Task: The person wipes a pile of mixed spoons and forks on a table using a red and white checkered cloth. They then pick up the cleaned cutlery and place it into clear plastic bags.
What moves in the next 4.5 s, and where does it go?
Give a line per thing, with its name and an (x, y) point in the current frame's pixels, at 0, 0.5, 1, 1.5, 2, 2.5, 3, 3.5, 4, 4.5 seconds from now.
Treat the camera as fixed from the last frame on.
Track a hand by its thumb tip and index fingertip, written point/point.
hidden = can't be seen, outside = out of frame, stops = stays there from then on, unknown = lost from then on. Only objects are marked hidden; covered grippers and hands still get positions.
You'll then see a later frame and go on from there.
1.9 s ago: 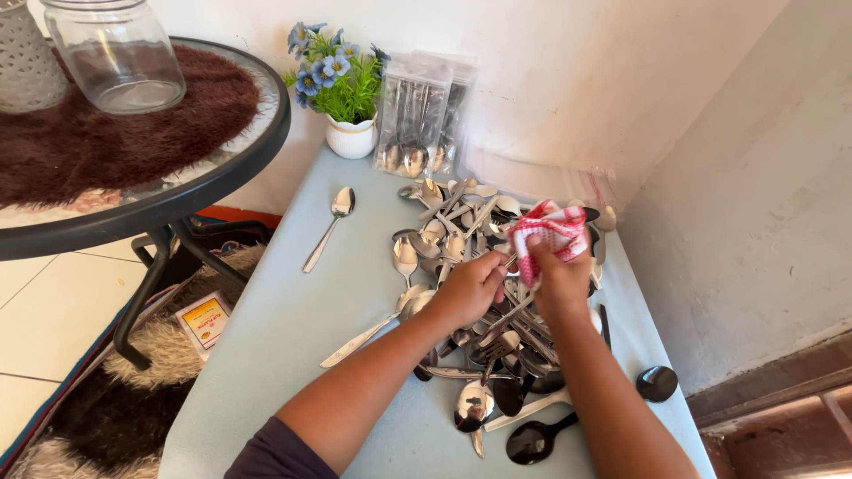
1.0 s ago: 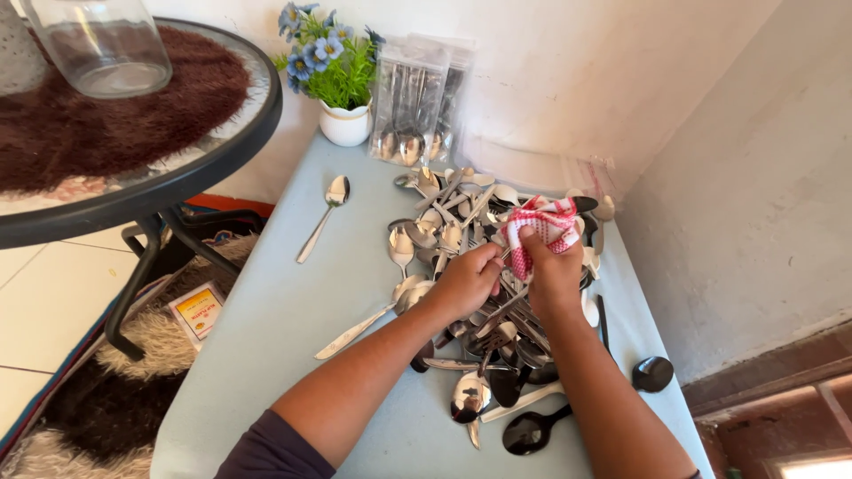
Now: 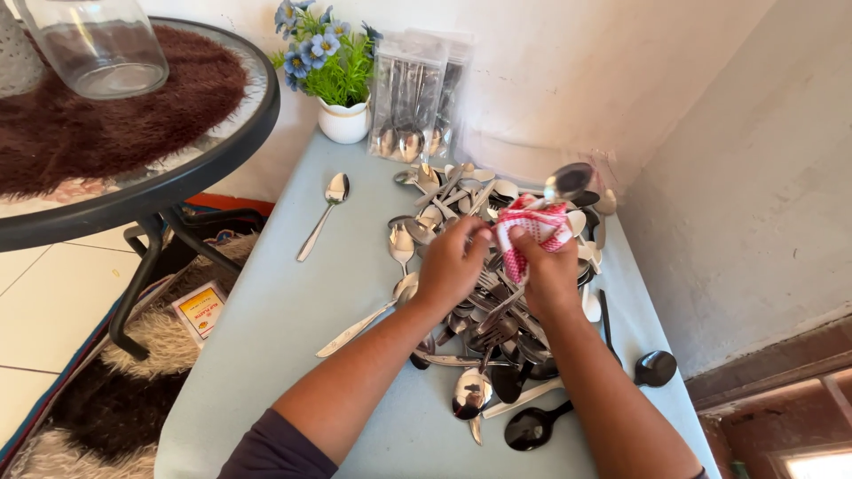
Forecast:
red and white checkered cloth: (532, 229) (496, 254) (490, 252) (535, 227) (551, 224) (547, 226) (548, 225) (551, 228) (569, 227) (564, 227)
steel spoon: (543, 200) (485, 225) (441, 187) (492, 229) (500, 236) (500, 235) (501, 237) (502, 237) (354, 186) (315, 202)
left hand: (483, 233)/(490, 234) (480, 226)/(484, 224) (437, 199)/(446, 183) (493, 236)/(495, 229) (500, 242)/(498, 236) (498, 243)/(498, 238) (498, 243)/(498, 238) (492, 249)/(495, 235) (352, 197)/(354, 191) (325, 221)/(319, 211)
right hand: (510, 225)/(528, 209) (464, 266)/(474, 235) (465, 265)/(472, 233) (521, 228)/(526, 212) (534, 222)/(543, 212) (528, 227)/(535, 216) (527, 225)/(537, 212) (533, 225)/(542, 215) (561, 217)/(570, 212) (554, 218)/(566, 214)

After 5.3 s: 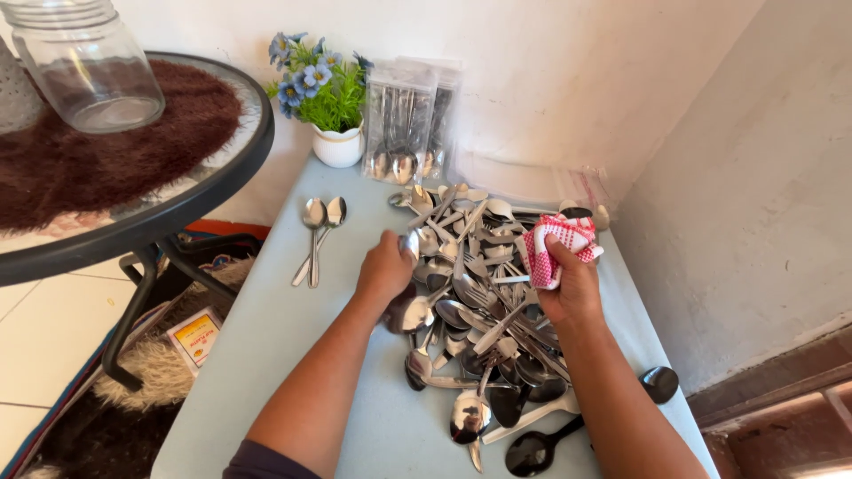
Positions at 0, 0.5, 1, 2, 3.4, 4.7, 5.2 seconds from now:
red and white checkered cloth: (558, 245) (550, 240) (541, 240) (531, 243) (550, 244) (547, 242) (557, 241)
steel spoon: (407, 261) (414, 223) (483, 242) (489, 268) (490, 260) (494, 263) (503, 267)
left hand: (409, 252)/(400, 249) (411, 210)/(418, 199) (490, 254)/(484, 233) (496, 275)/(503, 261) (487, 267)/(497, 249) (500, 274)/(503, 264) (495, 272)/(503, 265)
right hand: (548, 235)/(560, 230) (543, 234)/(550, 224) (524, 240)/(532, 225) (507, 249)/(535, 227) (546, 234)/(539, 230) (532, 235)/(541, 228) (541, 233)/(552, 222)

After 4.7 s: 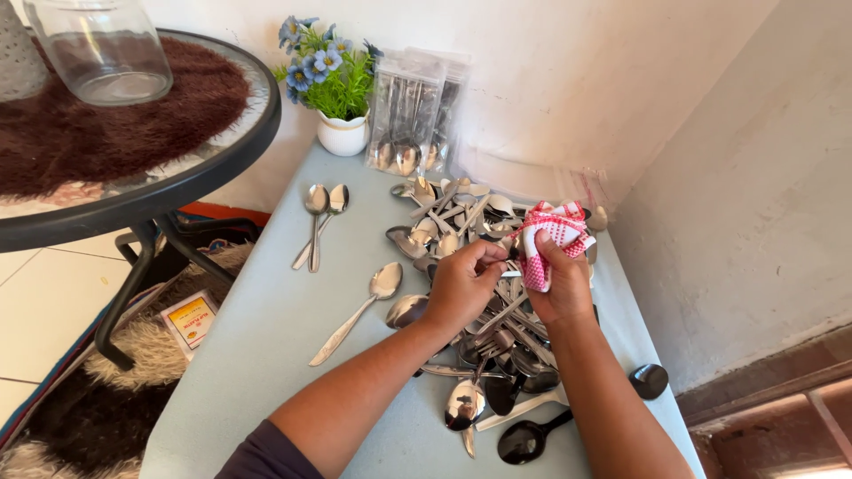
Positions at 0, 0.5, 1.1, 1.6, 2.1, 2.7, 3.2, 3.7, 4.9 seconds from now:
red and white checkered cloth: (552, 236) (563, 235) (536, 248) (555, 237) (531, 244) (518, 247) (507, 257) (475, 270) (535, 238)
steel spoon: (501, 251) (510, 255) (495, 244) (510, 249) (533, 225) (516, 225) (496, 228) (437, 207) (498, 253)
left hand: (504, 265)/(508, 255) (500, 262)/(508, 255) (490, 255)/(496, 246) (499, 260)/(507, 252) (508, 269)/(507, 267) (504, 248)/(504, 226) (491, 234)/(490, 236) (422, 196)/(429, 190) (502, 267)/(507, 253)
right hand: (538, 227)/(547, 221) (548, 225)/(558, 216) (519, 238)/(529, 229) (539, 228)/(550, 218) (517, 242)/(525, 235) (493, 254)/(512, 232) (480, 263)/(499, 239) (459, 285)/(471, 252) (514, 244)/(525, 230)

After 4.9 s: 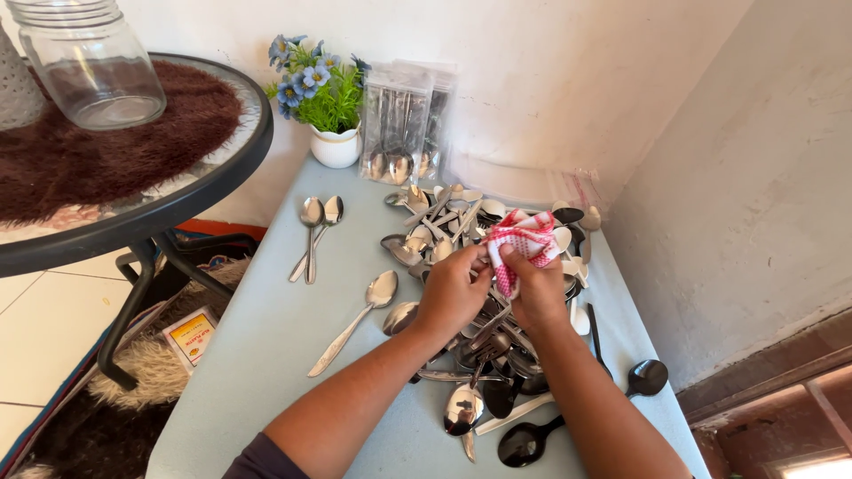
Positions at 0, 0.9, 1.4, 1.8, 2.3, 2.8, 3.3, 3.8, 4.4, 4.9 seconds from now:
red and white checkered cloth: (523, 241) (525, 238) (523, 239) (532, 238) (536, 238) (544, 238) (524, 247) (558, 234) (575, 235) (570, 237)
steel spoon: (487, 257) (488, 259) (486, 262) (492, 260) (497, 263) (507, 274) (518, 233) (514, 274) (336, 201) (334, 227)
left hand: (492, 271)/(496, 257) (491, 275)/(495, 256) (487, 274)/(494, 253) (486, 275)/(494, 253) (496, 283)/(500, 255) (502, 291)/(510, 246) (498, 286)/(491, 240) (498, 297)/(511, 281) (335, 229)/(335, 215) (340, 247)/(344, 252)
right hand: (503, 248)/(514, 233) (498, 244)/(525, 221) (491, 240)/(519, 217) (507, 245)/(536, 221) (518, 238)/(541, 223) (526, 232)/(540, 218) (511, 244)/(523, 235) (536, 226)/(564, 212) (556, 227)/(585, 218) (550, 226)/(580, 217)

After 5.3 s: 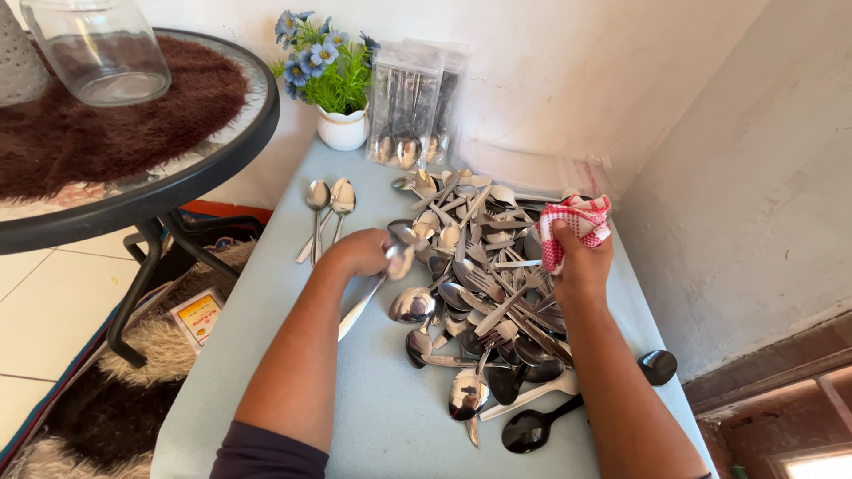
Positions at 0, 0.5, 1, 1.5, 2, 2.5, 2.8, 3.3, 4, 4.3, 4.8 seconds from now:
red and white checkered cloth: (574, 224) (549, 226) (528, 230) (544, 224) (549, 222) (543, 226) (551, 227) (549, 227) (559, 224) (535, 234) (538, 235)
steel spoon with wide handle: (371, 291) (449, 267) (490, 248) (510, 262) (510, 259) (503, 246) (509, 254) (507, 253) (511, 247) (498, 247) (507, 242)
left hand: (392, 273)/(389, 262) (457, 249)/(454, 210) (500, 261)/(500, 238) (506, 269)/(513, 266) (507, 269)/(512, 262) (501, 257)/(509, 246) (503, 260)/(510, 252) (499, 259)/(505, 251) (493, 263)/(500, 251) (496, 260)/(494, 247) (500, 260)/(505, 247)
right hand: (554, 214)/(581, 205) (533, 221)/(552, 208) (499, 235)/(524, 212) (523, 222)/(551, 209) (525, 224)/(558, 206) (544, 220)/(538, 213) (538, 221)/(548, 214) (535, 220)/(543, 214) (541, 217)/(556, 209) (516, 230)/(529, 221) (520, 229)/(531, 217)

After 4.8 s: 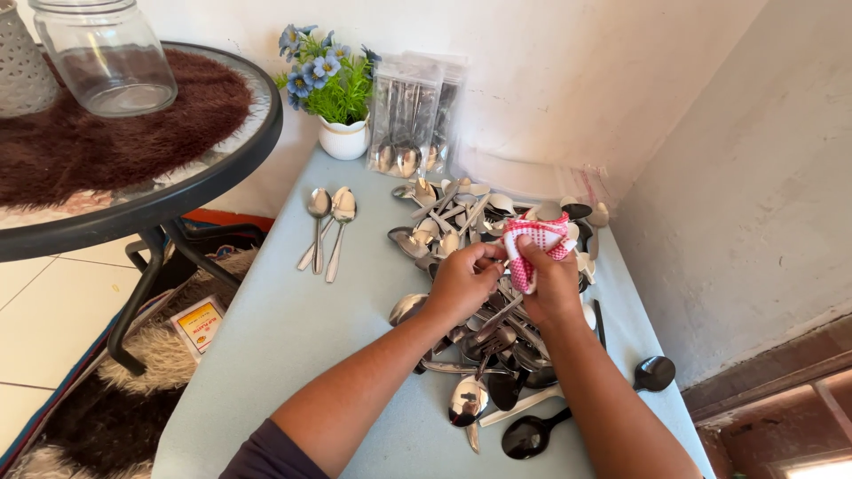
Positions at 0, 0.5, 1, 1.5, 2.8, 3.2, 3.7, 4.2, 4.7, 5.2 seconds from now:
red and white checkered cloth: (537, 243) (561, 236) (573, 235) (569, 231) (507, 257) (477, 271) (486, 265) (551, 241) (615, 316) (615, 316)
steel spoon with wide handle: (506, 250) (516, 252) (521, 250) (516, 250) (494, 228) (450, 224) (349, 209) (353, 224) (344, 241) (344, 241)
left hand: (499, 267)/(504, 255) (495, 271)/(503, 262) (494, 263)/(504, 263) (500, 272)/(506, 262) (478, 241)/(480, 231) (445, 220)/(451, 217) (340, 204)/(336, 195) (349, 229)/(343, 209) (398, 230)/(401, 218) (462, 275)/(464, 260)
right hand: (519, 237)/(529, 226) (552, 225)/(560, 220) (581, 223)/(568, 218) (582, 225)/(565, 217) (481, 260)/(494, 243) (457, 286)/(467, 257) (471, 286)/(480, 255) (525, 252)/(542, 226) (598, 257)/(612, 268) (583, 238)/(583, 230)

